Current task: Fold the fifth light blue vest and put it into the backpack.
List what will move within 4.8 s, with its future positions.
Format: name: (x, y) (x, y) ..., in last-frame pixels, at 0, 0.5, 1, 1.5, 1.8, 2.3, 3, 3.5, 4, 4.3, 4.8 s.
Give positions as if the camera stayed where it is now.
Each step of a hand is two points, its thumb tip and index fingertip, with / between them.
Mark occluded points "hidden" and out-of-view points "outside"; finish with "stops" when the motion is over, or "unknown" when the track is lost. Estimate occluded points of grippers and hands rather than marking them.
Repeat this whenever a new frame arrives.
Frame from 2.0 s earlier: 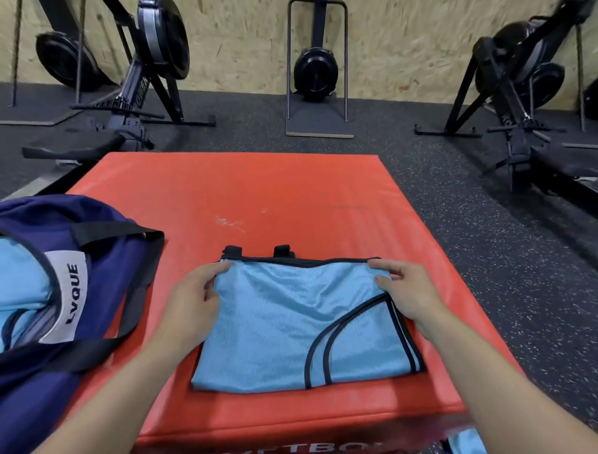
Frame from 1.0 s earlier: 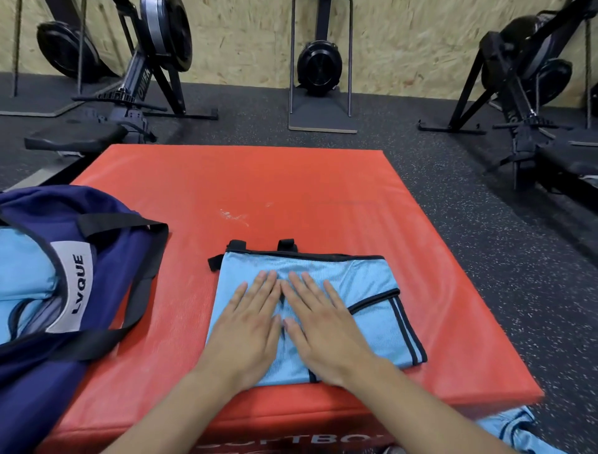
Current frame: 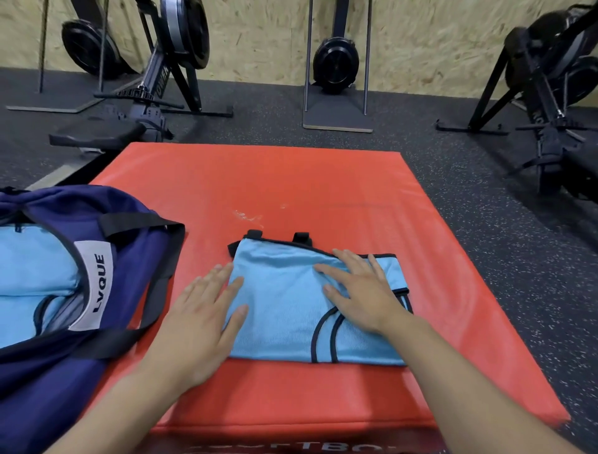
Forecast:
light blue vest with black trim: (313, 301) (350, 303) (351, 345) (355, 340) (350, 339) (355, 375) (332, 328) (332, 327) (339, 325) (338, 327) (329, 330)
left hand: (241, 308)/(237, 284) (274, 343)/(275, 324) outside/(287, 417) outside/(296, 421) outside/(291, 421) (255, 435)/(291, 418) (270, 336)/(275, 300) (253, 343)/(253, 314) (208, 360)/(214, 323) (197, 368)/(204, 331) (256, 339)/(271, 300)
right hand: (326, 283)/(316, 263) (376, 295)/(381, 273) (450, 417)/(418, 364) (464, 449)/(431, 431) (445, 424)/(417, 411) (444, 425)/(445, 406) (380, 301)/(370, 268) (334, 307)/(340, 270) (284, 311)/(291, 268) (263, 315)/(273, 272) (317, 329)/(328, 284)

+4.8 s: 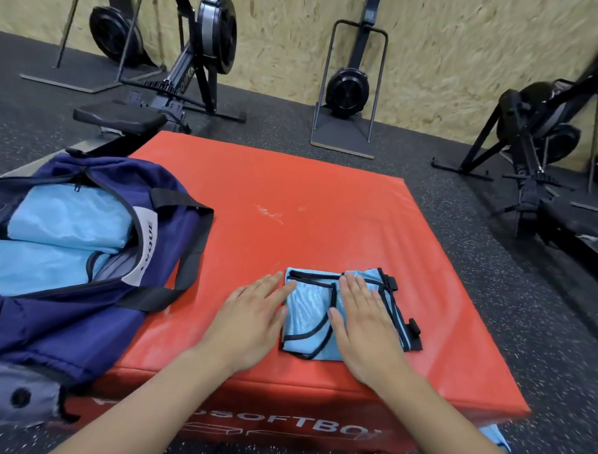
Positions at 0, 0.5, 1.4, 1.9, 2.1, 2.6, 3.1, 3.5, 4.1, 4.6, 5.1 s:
light blue vest with black trim: (341, 314) (343, 300) (335, 355) (346, 349) (351, 360) (342, 345) (342, 343) (336, 344) (257, 355) outside (5, 252)
left hand: (285, 308)/(294, 282) (302, 296)/(309, 281) outside/(278, 429) (293, 425)/(311, 389) (298, 393)/(320, 366) (295, 335)/(317, 318) (300, 337)/(314, 327) (300, 344)/(319, 326) (207, 338)/(245, 302) outside outside/(5, 230)
right hand: (334, 309)/(343, 276) (343, 300)/(336, 269) (393, 427)/(370, 404) (404, 397)/(383, 376) (402, 385)/(391, 367) (377, 343)/(373, 323) (369, 339)/(363, 324) (366, 350)/(356, 329) (298, 381)/(296, 343) (49, 295)/(43, 252) (77, 260)/(70, 228)

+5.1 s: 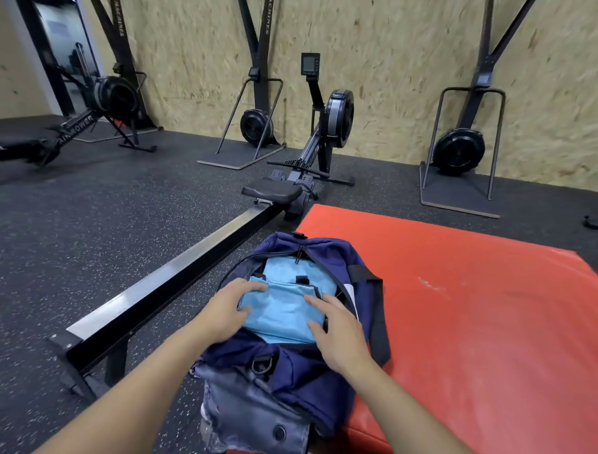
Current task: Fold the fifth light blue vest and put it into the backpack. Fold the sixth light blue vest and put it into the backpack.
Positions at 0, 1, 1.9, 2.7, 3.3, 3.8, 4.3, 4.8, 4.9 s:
light blue vest with black trim: (280, 312) (275, 323) (285, 346) stops
left hand: (245, 310)/(268, 292) (267, 319)/(272, 289) (438, 345)/(406, 272) outside outside outside outside unknown
right hand: (313, 321)/(306, 294) (284, 321)/(292, 289) (433, 342)/(451, 283) outside outside outside outside unknown

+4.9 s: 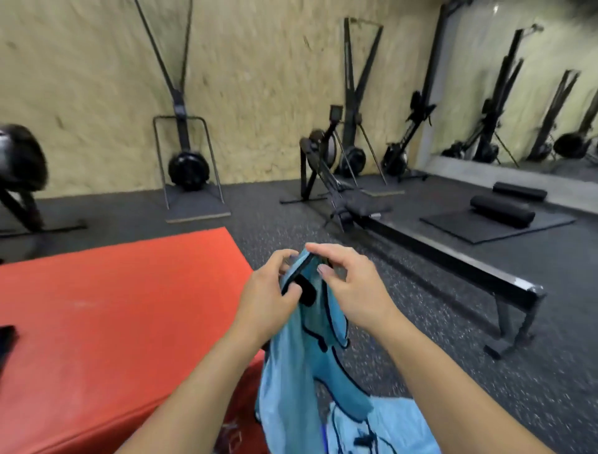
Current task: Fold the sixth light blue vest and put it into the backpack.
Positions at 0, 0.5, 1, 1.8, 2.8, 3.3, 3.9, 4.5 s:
light blue vest with black trim: (301, 360) (175, 283) (98, 281) outside (64, 230) (33, 256) (120, 248) (137, 257)
left hand: (292, 288)/(300, 259) (65, 204)/(88, 189) outside outside outside outside outside outside
right hand: (324, 271)/(307, 247) (249, 130)/(247, 130) (232, 130)/(215, 127) (237, 119)/(244, 122) outside outside outside outside

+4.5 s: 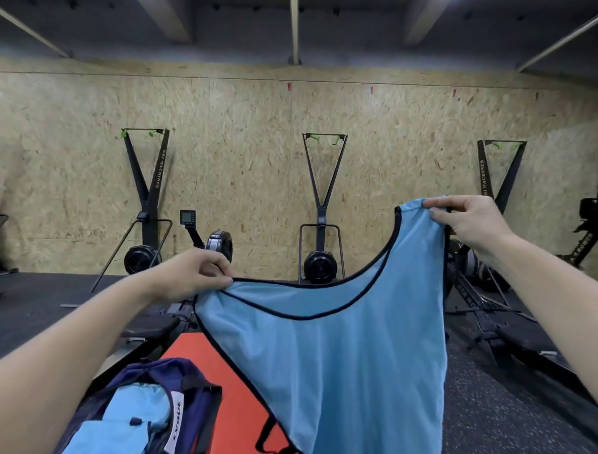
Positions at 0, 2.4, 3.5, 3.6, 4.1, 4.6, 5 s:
light blue vest with black trim: (350, 365) (295, 442) (294, 441) (292, 432) (296, 427) (292, 413) (300, 415)
left hand: (234, 284)/(232, 281) (191, 237)/(210, 246) (241, 332)/(252, 328) (248, 342)/(253, 329) (256, 369)/(251, 372) (276, 374)/(273, 365) (271, 376)/(267, 366)
right hand: (430, 210)/(424, 203) (423, 246)/(403, 246) (341, 329)/(328, 328) (333, 335)/(325, 326) (330, 368)/(331, 361) (280, 373)/(283, 360) (334, 369)/(340, 362)

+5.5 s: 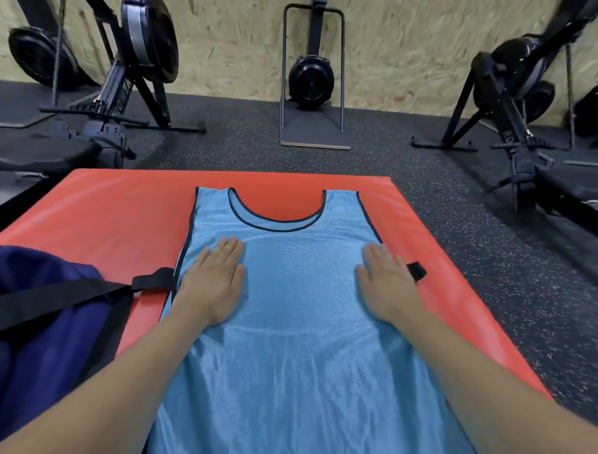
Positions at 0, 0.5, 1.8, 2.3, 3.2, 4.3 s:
light blue vest with black trim: (297, 323) (294, 323) (296, 346) (294, 359) (307, 403) outside
left hand: (240, 264)/(240, 238) (241, 267)/(240, 241) (220, 331)/(201, 295) (198, 442)/(186, 386) outside unknown
right hand: (363, 263)/(371, 244) (355, 290)/(362, 262) (363, 290)/(370, 264) (348, 412)/(348, 353) outside outside

